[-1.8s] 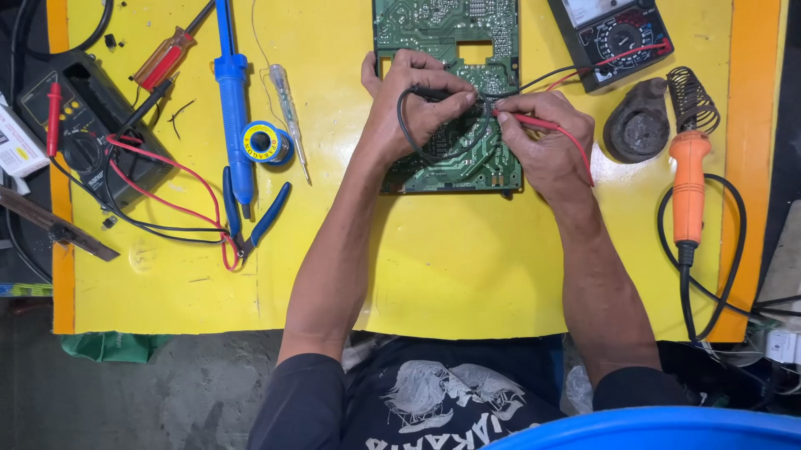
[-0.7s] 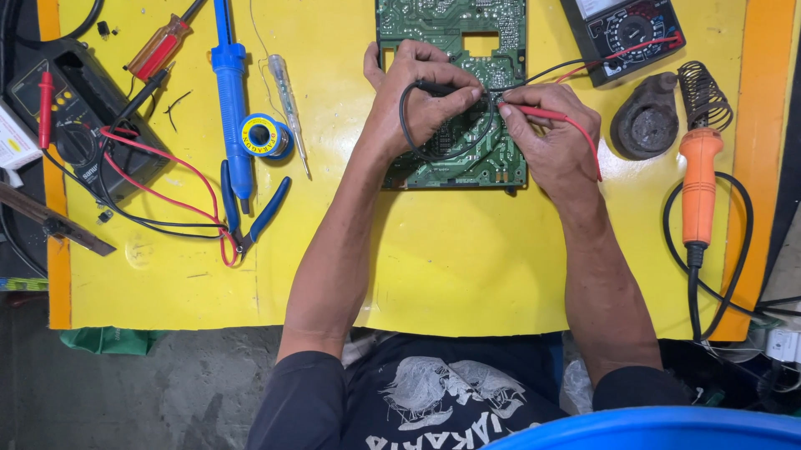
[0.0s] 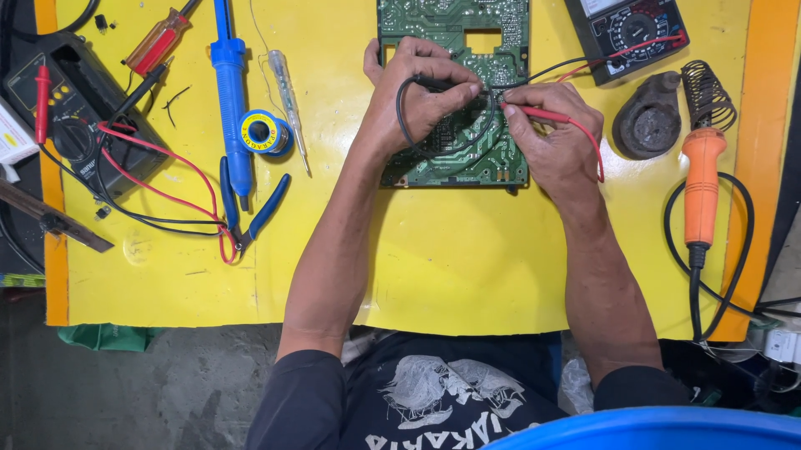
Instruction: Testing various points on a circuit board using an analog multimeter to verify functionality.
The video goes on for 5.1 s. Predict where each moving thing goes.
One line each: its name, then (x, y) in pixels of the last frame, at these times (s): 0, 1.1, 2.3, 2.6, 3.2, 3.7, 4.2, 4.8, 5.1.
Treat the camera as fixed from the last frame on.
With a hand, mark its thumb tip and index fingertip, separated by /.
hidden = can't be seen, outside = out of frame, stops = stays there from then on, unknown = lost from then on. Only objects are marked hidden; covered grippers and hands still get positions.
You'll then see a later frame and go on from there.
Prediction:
red multimeter probe: (536, 111) (527, 130) (545, 110) (544, 109) (544, 117) (532, 130) (534, 145) (533, 135) (509, 135)
black multimeter probe: (452, 86) (477, 104) (520, 79) (520, 76) (514, 74) (499, 75) (499, 85) (396, 116) (405, 151)
left hand: (482, 93)/(480, 90) (512, 106)/(497, 98) (501, 87)/(503, 107) (415, 72)/(421, 82) (368, 111)/(377, 118) (501, 386)/(500, 356) (508, 161)/(496, 75) (417, 113)/(420, 95) (417, 142)/(417, 128)
right hand: (508, 105)/(509, 98) (508, 112)/(506, 107) (511, 90)/(511, 87) (511, 89)/(512, 87) (510, 94)/(513, 88) (502, 110)/(505, 103) (500, 123)/(504, 114) (494, 121)/(493, 113) (478, 125)/(491, 107)

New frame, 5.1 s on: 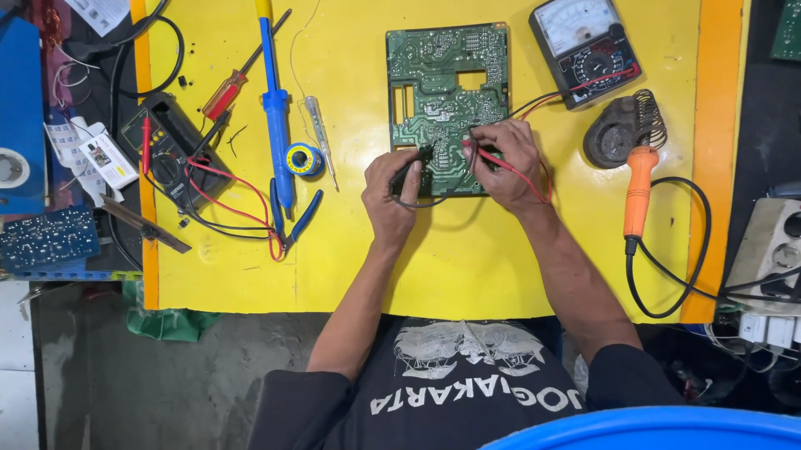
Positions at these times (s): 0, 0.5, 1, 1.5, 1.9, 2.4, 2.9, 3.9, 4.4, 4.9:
green circuit board: (449, 111) (451, 124) (453, 127) (454, 122) (445, 123) (441, 114) stops
red multimeter probe: (487, 155) (481, 155) (517, 180) (540, 160) (523, 164) (533, 148) (488, 151) stops
black multimeter probe: (408, 170) (413, 170) (418, 173) (466, 202) (434, 162) (433, 155) (438, 161) stops
left hand: (416, 163)/(416, 153) (421, 174)/(421, 162) (437, 169)/(437, 155) (489, 198)/(502, 180) (444, 175)/(446, 156) (441, 166)/(440, 145) (442, 166)/(441, 149) stops
right hand: (463, 148)/(472, 135) (463, 147)/(462, 137) (503, 168)/(507, 159) (522, 148)/(533, 120) (502, 149)/(514, 120) (520, 123)/(517, 95) (471, 141)/(473, 135) (466, 141)/(465, 137) stops

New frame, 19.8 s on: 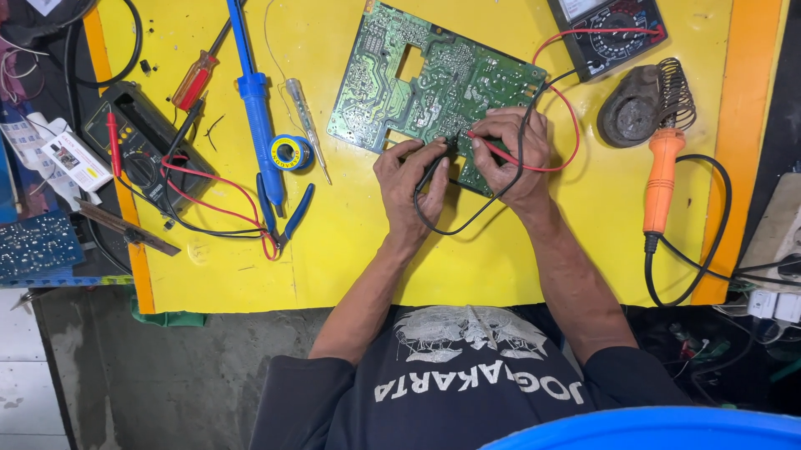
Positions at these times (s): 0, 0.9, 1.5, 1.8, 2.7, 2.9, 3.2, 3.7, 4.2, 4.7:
red multimeter probe: (492, 148) (491, 148) (487, 141) (488, 144) (484, 148) (485, 147) (488, 148) (487, 146) (484, 126) (493, 118)
black multimeter probe: (437, 161) (435, 163) (432, 158) (432, 157) (431, 159) (430, 159) (430, 160) (429, 161) (419, 132) (418, 119)
left hand: (446, 158)/(444, 147) (443, 161)/(442, 150) (441, 155)/(440, 143) (441, 155)/(440, 143) (441, 157)/(436, 146) (440, 158)/(436, 146) (438, 158)/(435, 146) (439, 156)/(436, 145) (440, 139)/(439, 127) (436, 126)/(442, 112)
right hand: (474, 136)/(477, 136) (472, 138)/(475, 138) (469, 131)/(470, 127) (469, 136)/(471, 132) (465, 137)/(471, 133) (467, 137)/(472, 133) (468, 138)/(473, 135) (467, 137)/(471, 131) (459, 128)/(468, 122) (464, 125)/(471, 113)

